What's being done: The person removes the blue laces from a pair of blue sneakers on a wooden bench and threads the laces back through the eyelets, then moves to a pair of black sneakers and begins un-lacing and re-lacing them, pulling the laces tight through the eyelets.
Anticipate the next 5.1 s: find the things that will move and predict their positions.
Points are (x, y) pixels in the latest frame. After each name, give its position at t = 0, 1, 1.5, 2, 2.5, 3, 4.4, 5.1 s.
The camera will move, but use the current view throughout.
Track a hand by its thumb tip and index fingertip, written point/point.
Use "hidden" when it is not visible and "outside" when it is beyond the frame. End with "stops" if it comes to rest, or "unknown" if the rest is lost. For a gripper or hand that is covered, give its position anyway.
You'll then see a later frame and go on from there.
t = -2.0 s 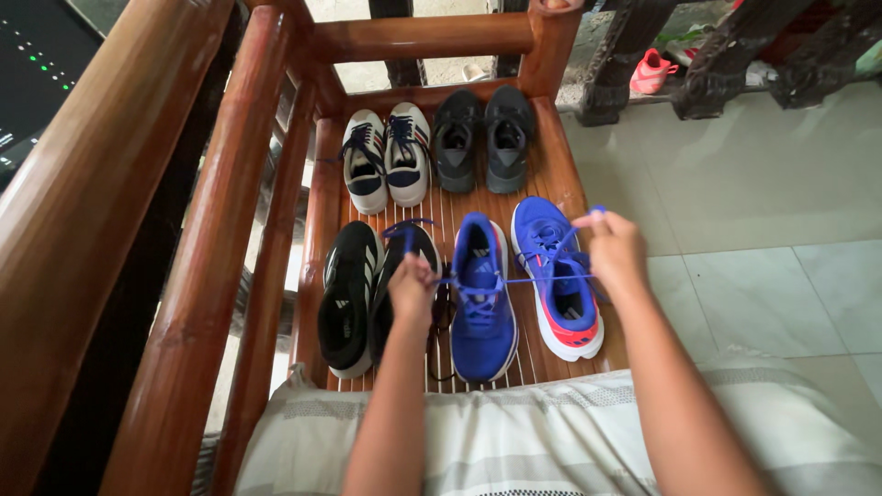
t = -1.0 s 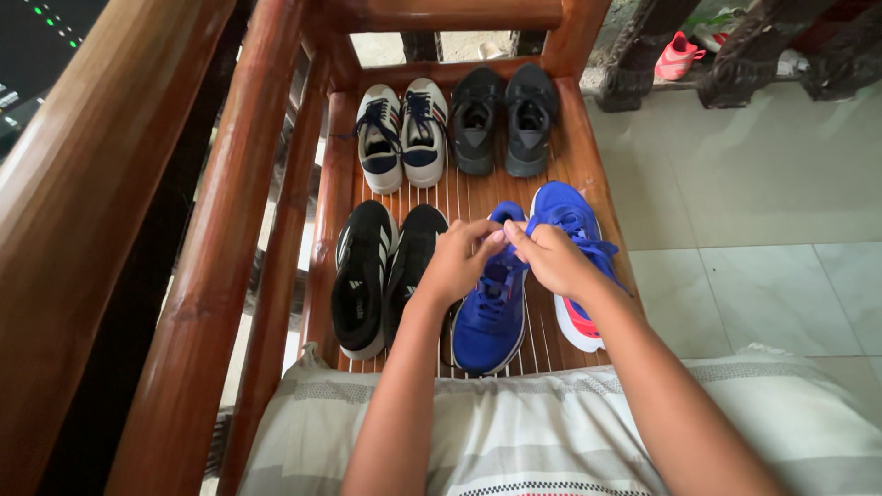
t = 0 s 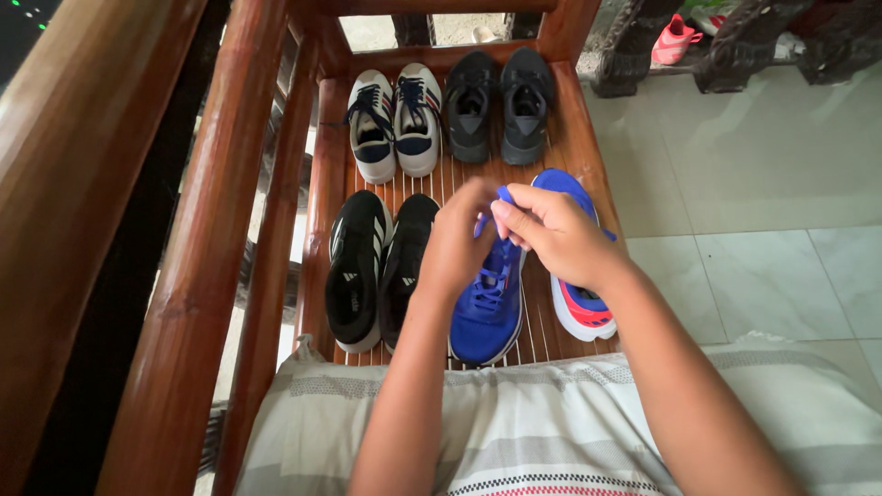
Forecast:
blue shoelace: (496, 237) (512, 249) (503, 236) (495, 235) (490, 262) (486, 255) (484, 257) (477, 260)
left hand: (499, 223)/(493, 205) (500, 289)/(520, 246) (509, 240)/(510, 221) (490, 241)/(485, 235) (335, 204)/(338, 220) (479, 253)/(471, 246) (488, 253)/(480, 252) (474, 249)/(463, 250)
right hand: (499, 209)/(509, 236) (523, 194)/(527, 220) (513, 207)/(514, 235) (533, 203)/(522, 228) (604, 233)/(597, 254) (495, 279)/(512, 239) (491, 256)/(484, 246) (477, 269)/(483, 259)

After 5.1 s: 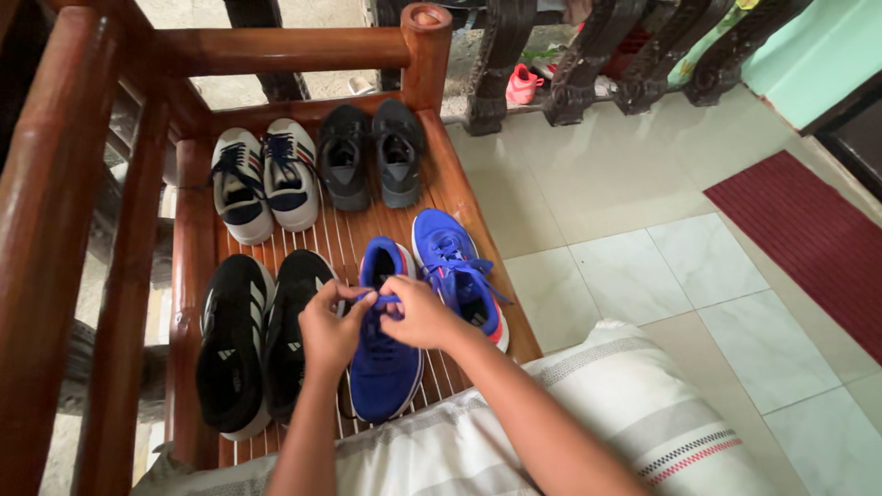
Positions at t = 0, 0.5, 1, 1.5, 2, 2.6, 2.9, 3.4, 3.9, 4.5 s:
blue running shoe: (384, 338) (384, 338) (384, 338) (390, 297) (387, 274) (405, 286) (412, 285) stops
blue shoelace: (378, 302) (388, 295) (396, 295) (390, 277) (406, 238) (405, 264) stops
black sneaker with white stripes: (295, 328) (295, 328) (295, 328) (310, 321) (315, 315) (315, 302) (280, 286) (299, 243) (332, 301) (348, 314)
black shoelace: (313, 392) (313, 392) (313, 392) (313, 392) (313, 392) (313, 392) (293, 387) (297, 432) (483, 303) (348, 322)
left hand: (371, 293)/(360, 295) (385, 275)/(375, 287) (347, 293)/(323, 292) (341, 348)/(318, 362) (344, 359)/(340, 360) (351, 339)/(336, 345) (306, 311)/(290, 311) (245, 298)/(254, 272) (286, 270)/(306, 271) (337, 290)/(331, 288)
right hand: (378, 312)/(383, 301) (388, 291)/(397, 284) (432, 276)/(420, 254) (432, 271)/(421, 255) (390, 283)/(400, 260) (397, 308)/(403, 287) (352, 314)/(356, 291) (389, 372)/(396, 368) (503, 252)/(501, 254) (400, 272)/(397, 289)

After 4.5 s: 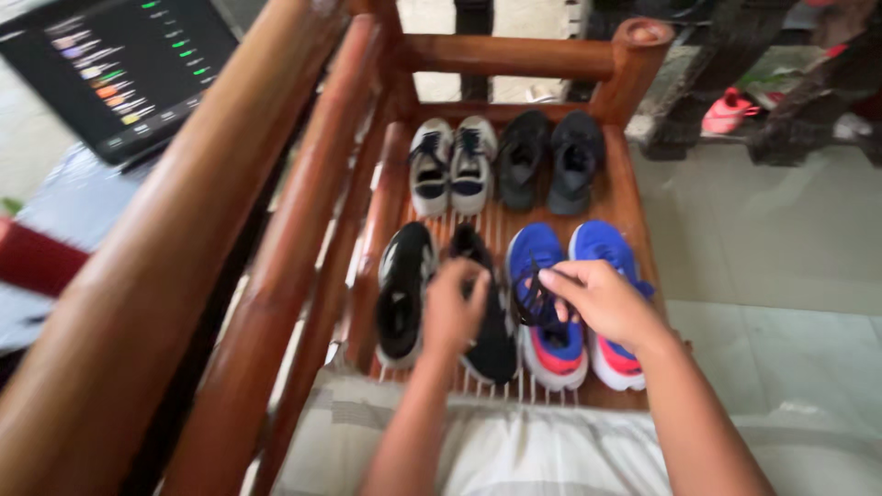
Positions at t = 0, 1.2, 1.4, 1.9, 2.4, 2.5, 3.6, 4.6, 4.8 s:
black sneaker with white stripes: (484, 310) (484, 310) (484, 310) (484, 310) (477, 291) (475, 292) (471, 287) stops
black shoelace: (531, 296) (533, 449) (515, 411) (437, 387) (405, 362) (402, 362) (388, 355) (363, 356) (359, 348)
left hand: (484, 277)/(478, 274) (368, 310)/(352, 324) (441, 327)/(423, 320) (486, 326)/(494, 304) (498, 312)/(495, 309) (496, 308)/(491, 305) (489, 309)/(489, 306) (485, 310)/(495, 298) (477, 308)/(487, 295)
right hand: (546, 277)/(537, 293) outside/(853, 238) (636, 280)/(618, 280) (511, 316)/(513, 311) (507, 312)/(509, 308) (506, 315)/(508, 310) (500, 314)/(504, 313) (494, 337)/(491, 323) (484, 355)/(501, 324)

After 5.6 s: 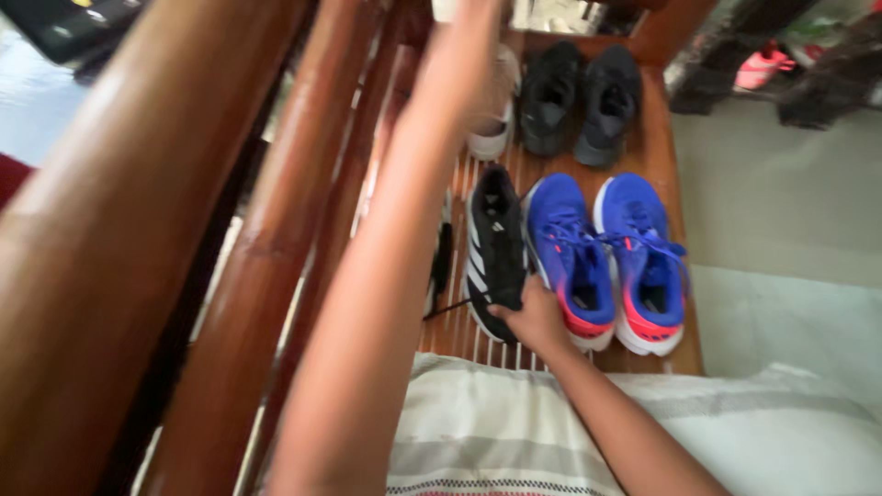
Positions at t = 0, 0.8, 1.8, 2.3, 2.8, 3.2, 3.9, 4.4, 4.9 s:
black shoelace: (455, 303) (443, 228) (507, 294) (490, 298) (476, 305) (483, 288) (497, 275) stops
left hand: (488, 73)/(472, 6) (289, 47)/(296, 152) (511, 287)/(486, 259) (483, 261)/(487, 277) (460, 253)/(469, 258) (483, 285)/(480, 279) (489, 281)/(487, 274) (492, 282)/(490, 275) (498, 286)/(486, 278)
right hand: (490, 311)/(522, 292) (491, 313)/(523, 290) (529, 252)/(494, 260) (510, 260)/(511, 258) (507, 264)/(499, 248) (515, 277)/(508, 271) (511, 272)/(504, 264) (509, 274)/(504, 269) (508, 282)/(502, 267)

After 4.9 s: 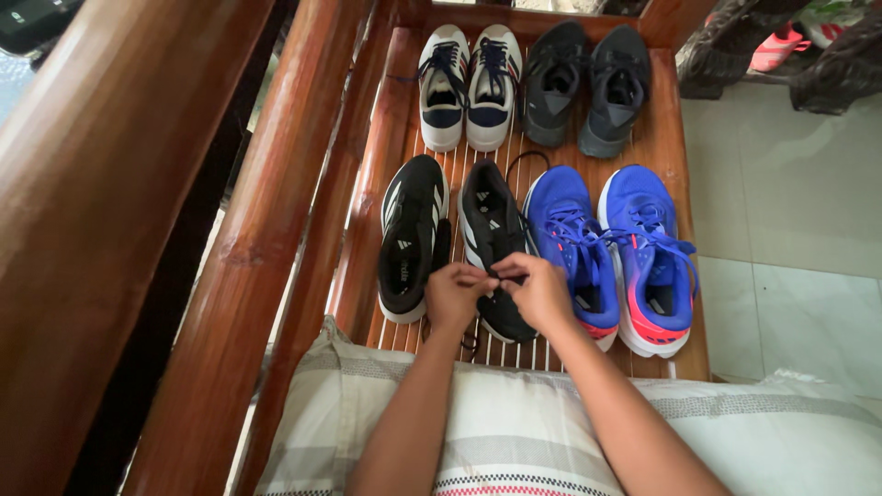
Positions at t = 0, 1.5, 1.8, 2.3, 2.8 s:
black shoelace: (496, 281) (489, 187) (487, 264) (506, 150) (485, 202)
left hand: (494, 285)/(482, 277) (526, 257)/(499, 207) (439, 187)/(457, 205) (446, 193)/(469, 199) (457, 193)/(474, 188)
right hand: (505, 282)/(498, 267) (530, 108)/(562, 69) (508, 192)/(530, 207) (544, 151)/(554, 145) (525, 121)/(530, 108)

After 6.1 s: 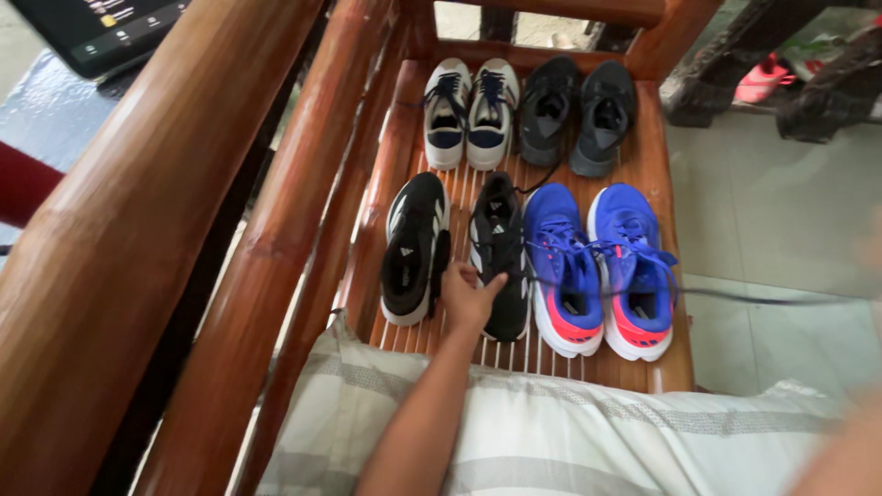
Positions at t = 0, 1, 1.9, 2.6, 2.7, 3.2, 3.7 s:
black shoelace: (661, 291) (500, 271) (492, 256) (484, 262) (484, 265) (482, 258) (510, 237)
left hand: (506, 272)/(472, 267) (495, 275)/(480, 265) (458, 247)/(454, 246) (482, 269)/(469, 253) (480, 278)/(469, 270) (445, 216)/(436, 214) (499, 204)/(505, 210)
right hand: (803, 215)/(760, 202) (504, 270)/(505, 265) (492, 298)/(505, 274) (484, 318)/(511, 315) (483, 320)/(511, 316) (481, 323)/(508, 316) (477, 322)/(502, 314)

